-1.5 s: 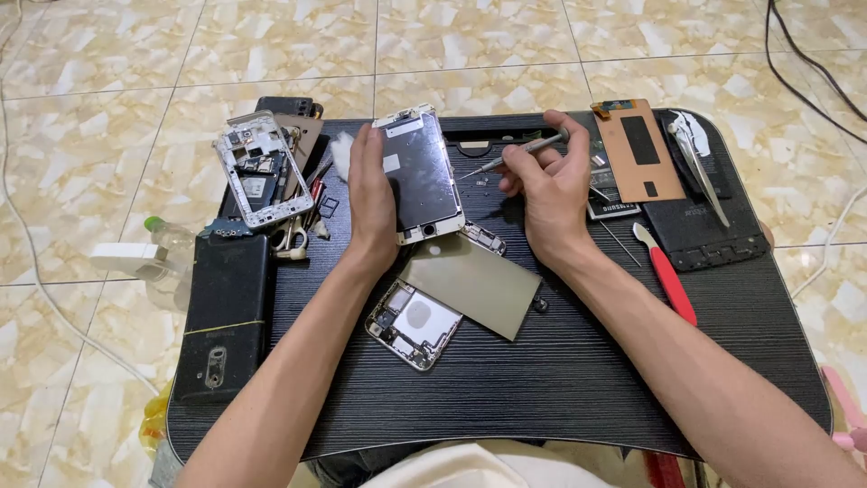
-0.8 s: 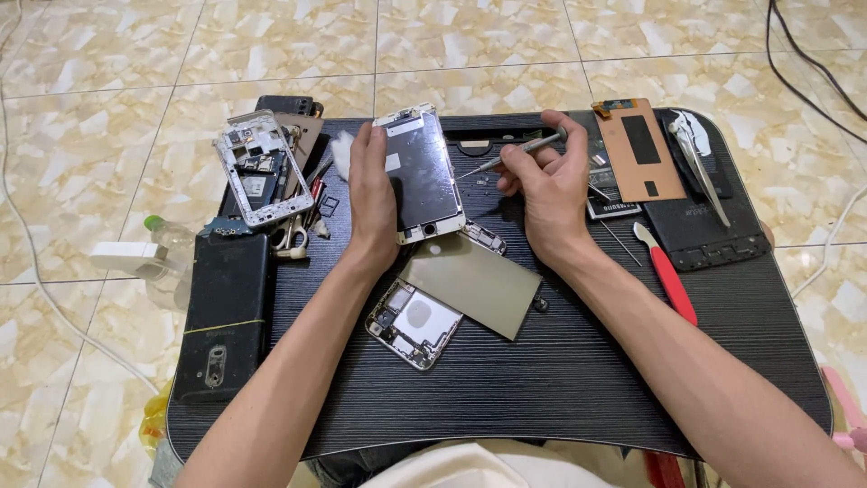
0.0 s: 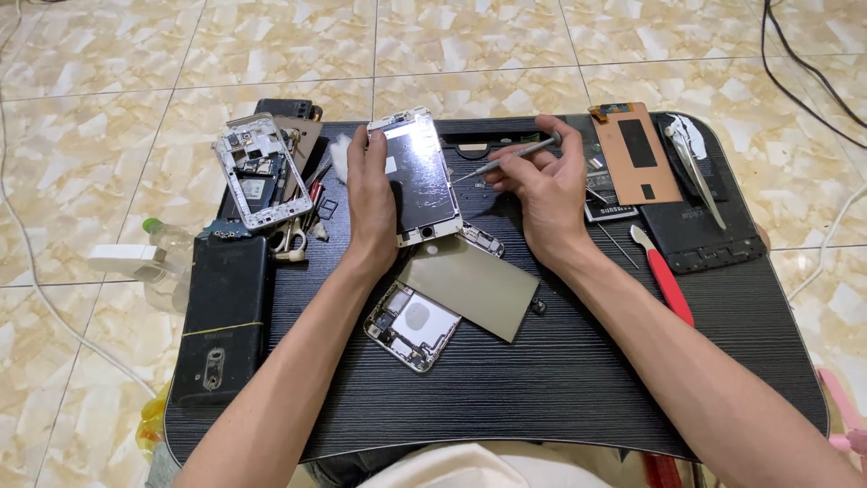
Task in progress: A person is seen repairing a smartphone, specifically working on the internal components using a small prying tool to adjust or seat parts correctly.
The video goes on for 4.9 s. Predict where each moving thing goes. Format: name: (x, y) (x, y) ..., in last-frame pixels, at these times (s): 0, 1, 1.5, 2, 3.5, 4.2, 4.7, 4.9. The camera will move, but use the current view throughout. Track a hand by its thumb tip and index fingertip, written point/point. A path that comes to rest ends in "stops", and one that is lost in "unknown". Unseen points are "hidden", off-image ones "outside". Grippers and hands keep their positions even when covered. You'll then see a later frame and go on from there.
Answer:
left hand: (379, 131)/(361, 128) (461, 190)/(447, 165) (451, 176)/(447, 165) (451, 179)/(447, 167) (452, 176)/(446, 166) (455, 175)/(445, 160) (448, 174)/(443, 164) (458, 181)/(441, 151)

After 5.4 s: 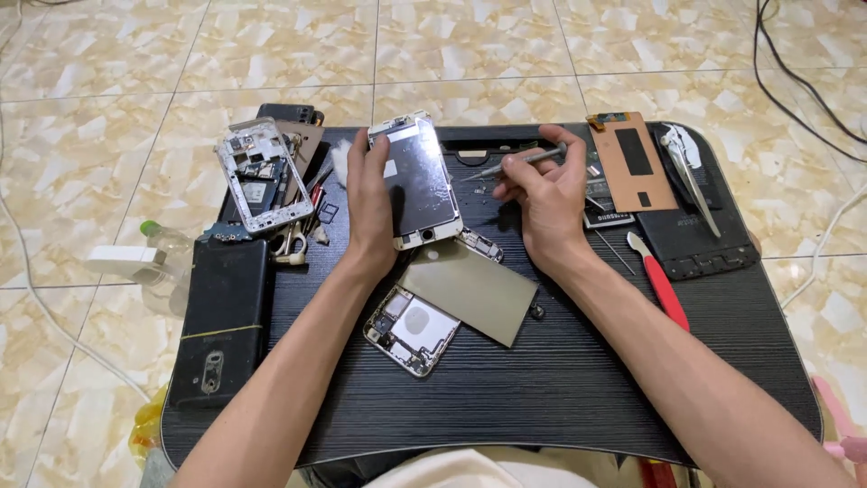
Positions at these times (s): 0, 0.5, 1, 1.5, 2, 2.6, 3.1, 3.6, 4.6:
left hand: (380, 135)/(361, 130) (376, 133)/(363, 128) (375, 134)/(366, 127) (377, 132)/(366, 127) (379, 133)/(366, 129) (381, 132)/(367, 127) (445, 179)/(445, 155) (449, 186)/(452, 174) (446, 183)/(447, 176)

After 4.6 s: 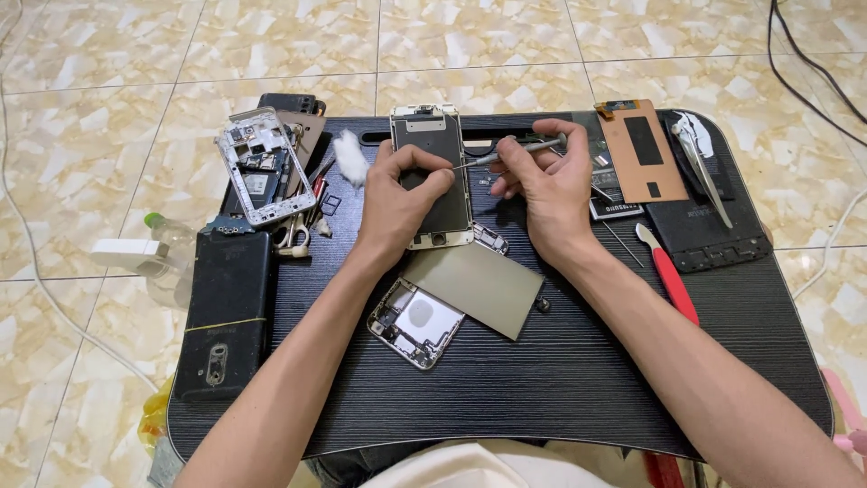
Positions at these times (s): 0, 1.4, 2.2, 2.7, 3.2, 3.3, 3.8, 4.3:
left hand: (447, 176)/(448, 169) (448, 170)/(447, 157) (447, 165)/(445, 156) (445, 165)/(444, 157) (447, 167)/(444, 158) (447, 165)/(444, 156) (448, 165)/(445, 155) (409, 131)/(376, 116)
right hand: (505, 140)/(537, 123) (510, 148)/(542, 123) (506, 151)/(540, 115) (507, 149)/(544, 114) (502, 150)/(545, 115) (502, 150)/(544, 114) (501, 149)/(541, 117) (514, 146)/(554, 117)

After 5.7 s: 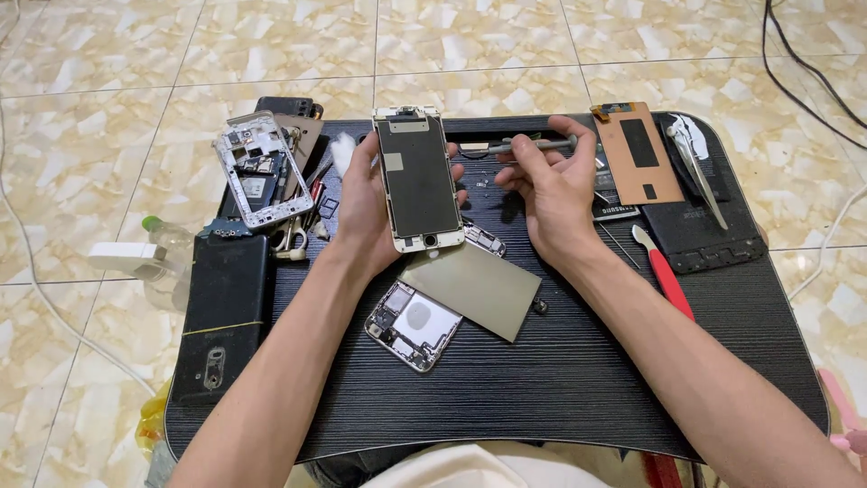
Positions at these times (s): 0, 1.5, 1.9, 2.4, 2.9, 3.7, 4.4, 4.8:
left hand: (372, 132)/(427, 129) (384, 137)/(438, 137) (385, 135)/(438, 137) (385, 140)/(436, 143) (382, 138)/(438, 137) (451, 161)/(450, 155) (440, 166)/(443, 176) (447, 173)/(448, 159)
right hand: (522, 137)/(557, 120) (518, 141)/(552, 122) (519, 140)/(551, 122) (521, 142)/(552, 122) (518, 153)/(550, 122) (508, 151)/(542, 121) stops

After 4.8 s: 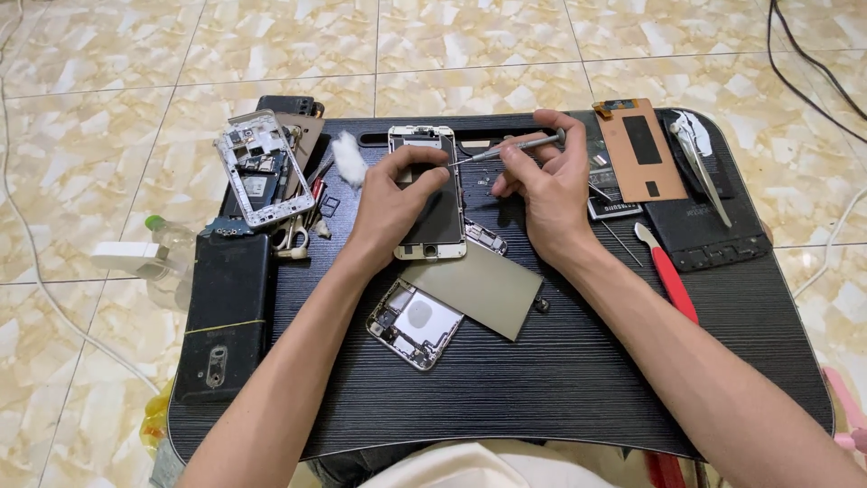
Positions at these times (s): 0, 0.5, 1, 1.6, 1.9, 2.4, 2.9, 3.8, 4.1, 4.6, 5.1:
left hand: (447, 172)/(448, 158) (449, 171)/(451, 160) (447, 169)/(448, 162) (447, 173)/(446, 167) (447, 178)/(447, 171) (448, 180)/(445, 174) (447, 182)/(447, 175) (452, 186)/(451, 179) (455, 185)/(451, 177) (425, 138)/(383, 112) (379, 129)/(375, 124)
right hand: (509, 149)/(542, 117) (512, 145)/(545, 116) (511, 147)/(544, 116) (509, 151)/(545, 112) (512, 156)/(547, 101) (505, 149)/(547, 104) (523, 140)/(555, 98) (509, 148)/(553, 108) (502, 150)/(549, 110) (518, 139)/(567, 110) (519, 141)/(563, 116)

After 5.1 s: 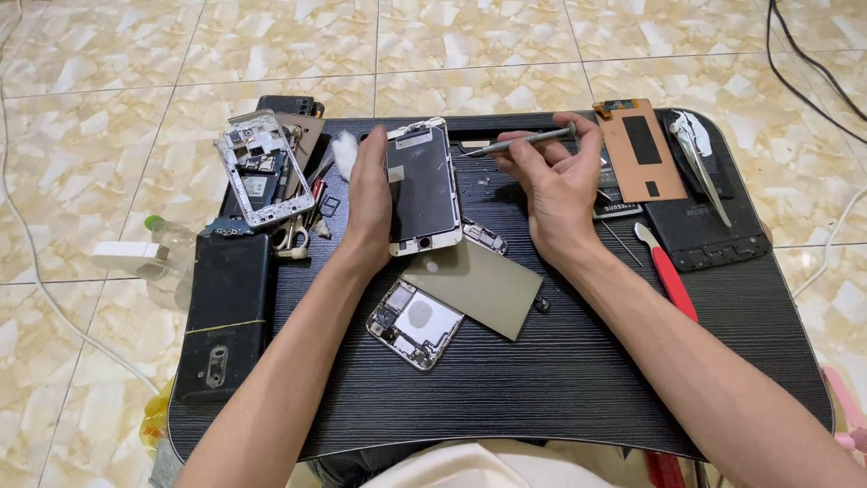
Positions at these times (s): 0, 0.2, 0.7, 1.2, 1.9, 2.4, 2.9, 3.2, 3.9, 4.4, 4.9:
white-framed phone screen assembly: (421, 186) (422, 186) (423, 186) (421, 186) (425, 188) (427, 186) (430, 188) (433, 193) (435, 197) (429, 184) (423, 174)
small silver screwdriver: (518, 141) (518, 142) (515, 142) (515, 142) (516, 144) (511, 145) (523, 153) (512, 199) (510, 198) (532, 197) (530, 199)
left hand: (378, 130)/(375, 125) (379, 135)/(381, 125) (382, 138)/(383, 127) (383, 136)/(383, 128) (387, 133)/(385, 129) (459, 171)/(449, 161) (449, 163)/(451, 170) (451, 170)/(455, 178) (448, 165)/(456, 177) (417, 175)/(392, 113) (414, 168)/(356, 120)
right hand: (518, 142)/(562, 117) (518, 142)/(563, 115) (517, 143)/(562, 115) (516, 143)/(560, 116) (514, 140)/(561, 112) (508, 142)/(549, 118) (506, 159)/(497, 133) (462, 182)/(463, 162) (462, 177)/(462, 170) (487, 161)/(484, 157) (489, 159)/(483, 157)

